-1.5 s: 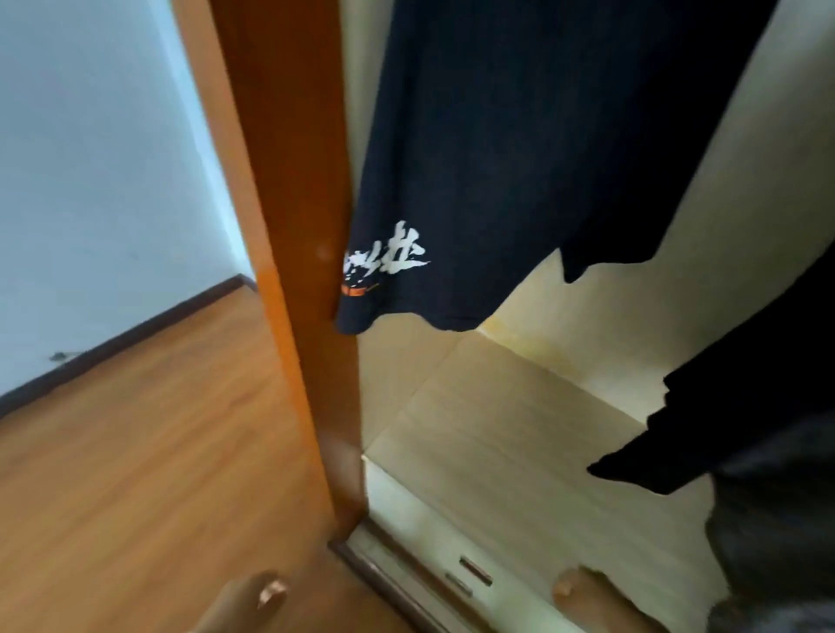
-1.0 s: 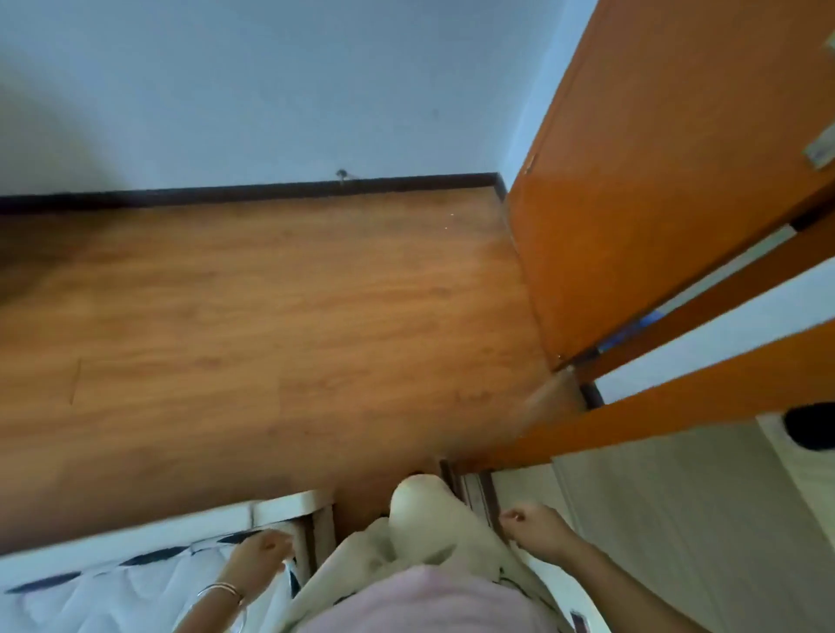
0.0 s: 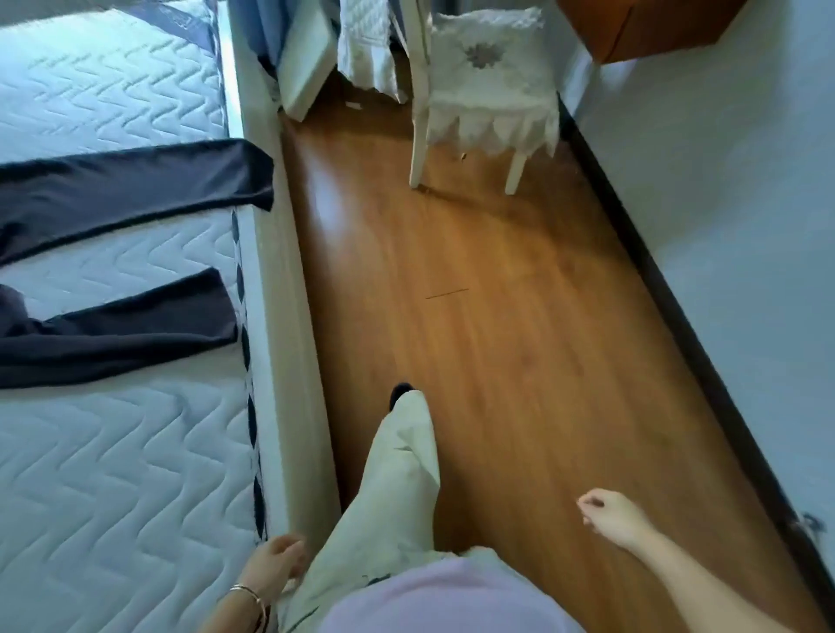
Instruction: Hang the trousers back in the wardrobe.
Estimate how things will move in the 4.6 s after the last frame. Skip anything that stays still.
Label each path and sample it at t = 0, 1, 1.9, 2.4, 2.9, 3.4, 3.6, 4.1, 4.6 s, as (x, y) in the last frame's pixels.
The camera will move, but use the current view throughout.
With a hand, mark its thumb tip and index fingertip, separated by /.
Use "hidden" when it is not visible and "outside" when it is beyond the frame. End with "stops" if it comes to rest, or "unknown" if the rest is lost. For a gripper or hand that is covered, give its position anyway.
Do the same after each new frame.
black drawstring trousers with purple hanger: (52, 228) (52, 228) (52, 228) (52, 228) outside outside outside outside outside
left hand: (299, 550)/(306, 556) (276, 260)/(283, 261) (57, 256)/(67, 256) outside outside outside outside outside unknown
right hand: (580, 505)/(575, 514) (389, 113)/(392, 123) (116, 130)/(122, 138) outside outside outside outside outside unknown

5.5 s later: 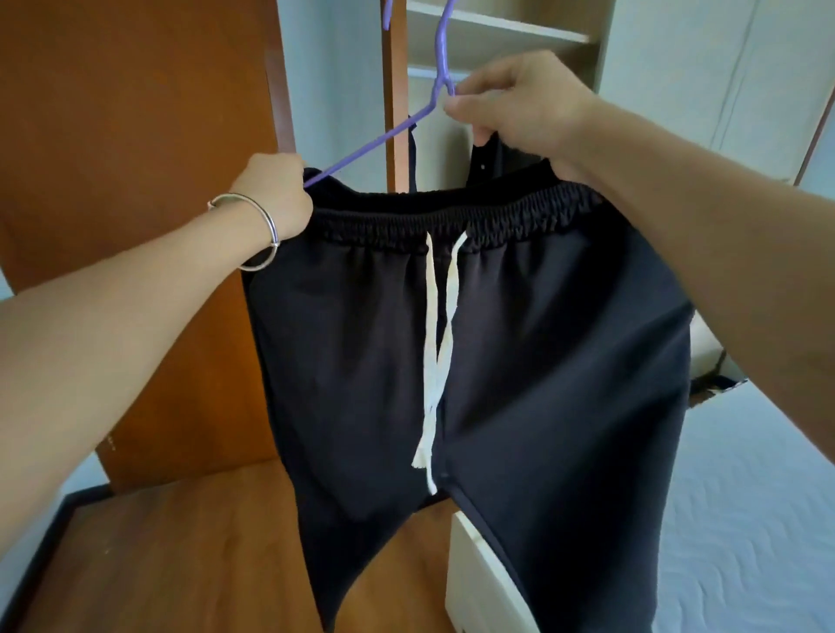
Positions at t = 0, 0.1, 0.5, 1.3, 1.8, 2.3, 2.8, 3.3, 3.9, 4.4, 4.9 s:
black drawstring trousers with purple hanger: (463, 418) (450, 402) (400, 337) (388, 301) (399, 303) (412, 295) (459, 258) (483, 225) (491, 192) (481, 164) (449, 161)
left hand: (284, 185)/(297, 179) (271, 183)/(290, 170) (262, 143)/(277, 143) (384, 216)/(393, 219) (368, 160)/(364, 197) (405, 151)/(387, 185) (475, 163)/(470, 177) (491, 143)/(486, 157) (508, 107)/(509, 109) (483, 101)/(480, 101) (444, 98)/(445, 95)
right hand: (444, 94)/(445, 109) (428, 98)/(418, 112) (388, 116)/(385, 133) (408, 136)/(411, 140) (425, 122)/(427, 129) (455, 137)/(462, 148) (499, 142)/(502, 156) (540, 156)/(541, 168) (512, 125)/(524, 136) (492, 122)/(489, 124) (458, 116)/(455, 119)

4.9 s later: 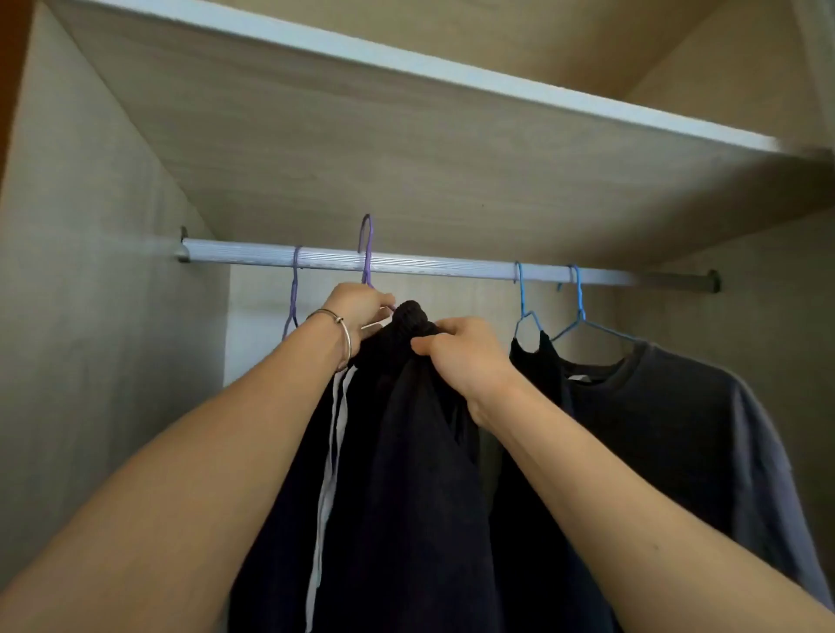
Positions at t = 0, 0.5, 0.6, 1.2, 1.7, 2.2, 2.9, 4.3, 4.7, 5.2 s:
black drawstring trousers with purple hanger: (391, 496) (421, 501) (431, 523) (449, 529) (508, 514) (439, 477) (316, 498) (441, 527) stops
navy printed trousers with purple hanger: (267, 568) (267, 568) (267, 568) (267, 568) (267, 568) (317, 498) (207, 521) hidden (160, 405) (160, 405)
black logo shirt with blue hanger: (541, 535) (541, 535) (541, 535) (541, 535) (541, 535) (541, 535) (541, 535) (594, 465) (533, 480) (372, 510)
grey long-sleeved shirt with blue hanger: (678, 457) (678, 457) (678, 457) (678, 457) (678, 457) hidden hidden (721, 471) (638, 469) (481, 475)
left hand: (390, 304)/(387, 297) (407, 331)/(410, 333) (413, 335)/(415, 342) (443, 558)/(420, 505) (373, 296)/(358, 271) (299, 339)/(298, 357) (223, 338)/(221, 365) (608, 335)/(602, 342) (503, 316)/(496, 325) (388, 325)/(400, 331)
right hand: (415, 348)/(411, 356) (435, 362)/(430, 376) (439, 376)/(437, 382) outside (565, 344)/(546, 330) (415, 343)/(423, 343) (308, 340)/(303, 333) (663, 366)/(660, 374) (593, 347)/(586, 354) (474, 341)/(464, 353)

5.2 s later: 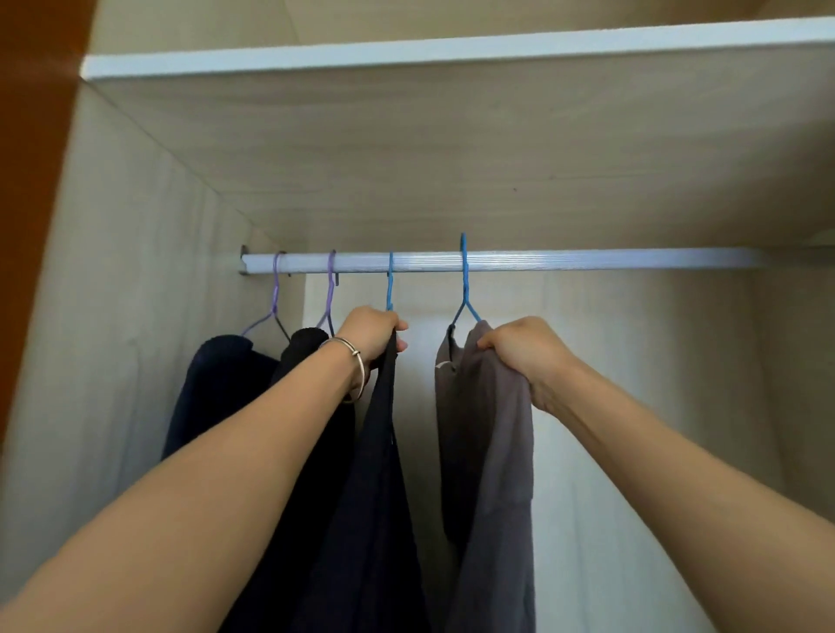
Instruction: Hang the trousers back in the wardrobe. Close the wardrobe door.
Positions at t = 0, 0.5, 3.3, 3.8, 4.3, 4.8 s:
black logo shirt with blue hanger: (372, 509) (363, 527) outside stops
grey long-sleeved shirt with blue hanger: (489, 489) (431, 506) outside stops
right hand: (480, 339)/(474, 352) (432, 353)/(427, 367) unknown

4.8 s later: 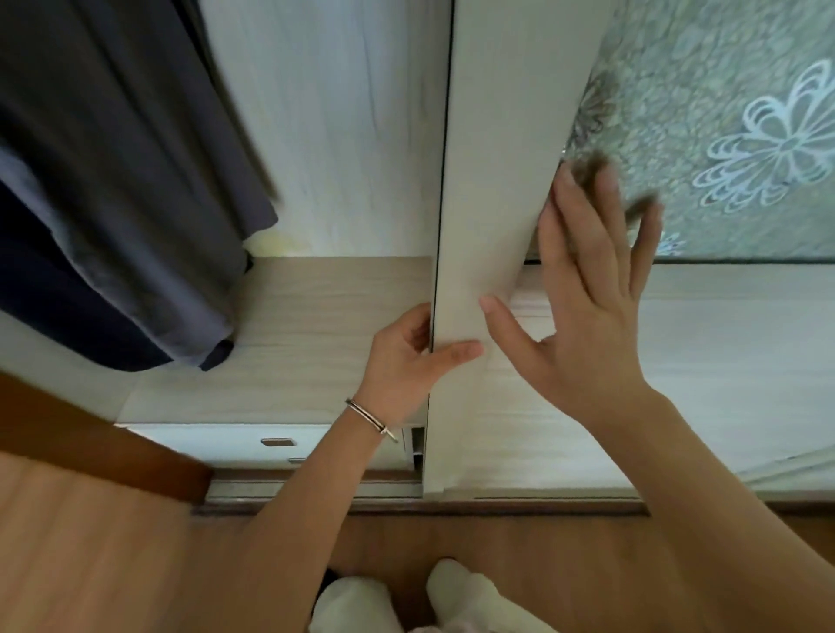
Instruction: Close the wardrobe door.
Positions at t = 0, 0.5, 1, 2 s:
sliding wardrobe door with patterned glass band: (705, 170) (422, 127) outside outside
left hand: (480, 353)/(468, 317) (272, 350)/(257, 314) outside outside
right hand: (491, 270)/(552, 181) (220, 265)/(220, 186) outside outside

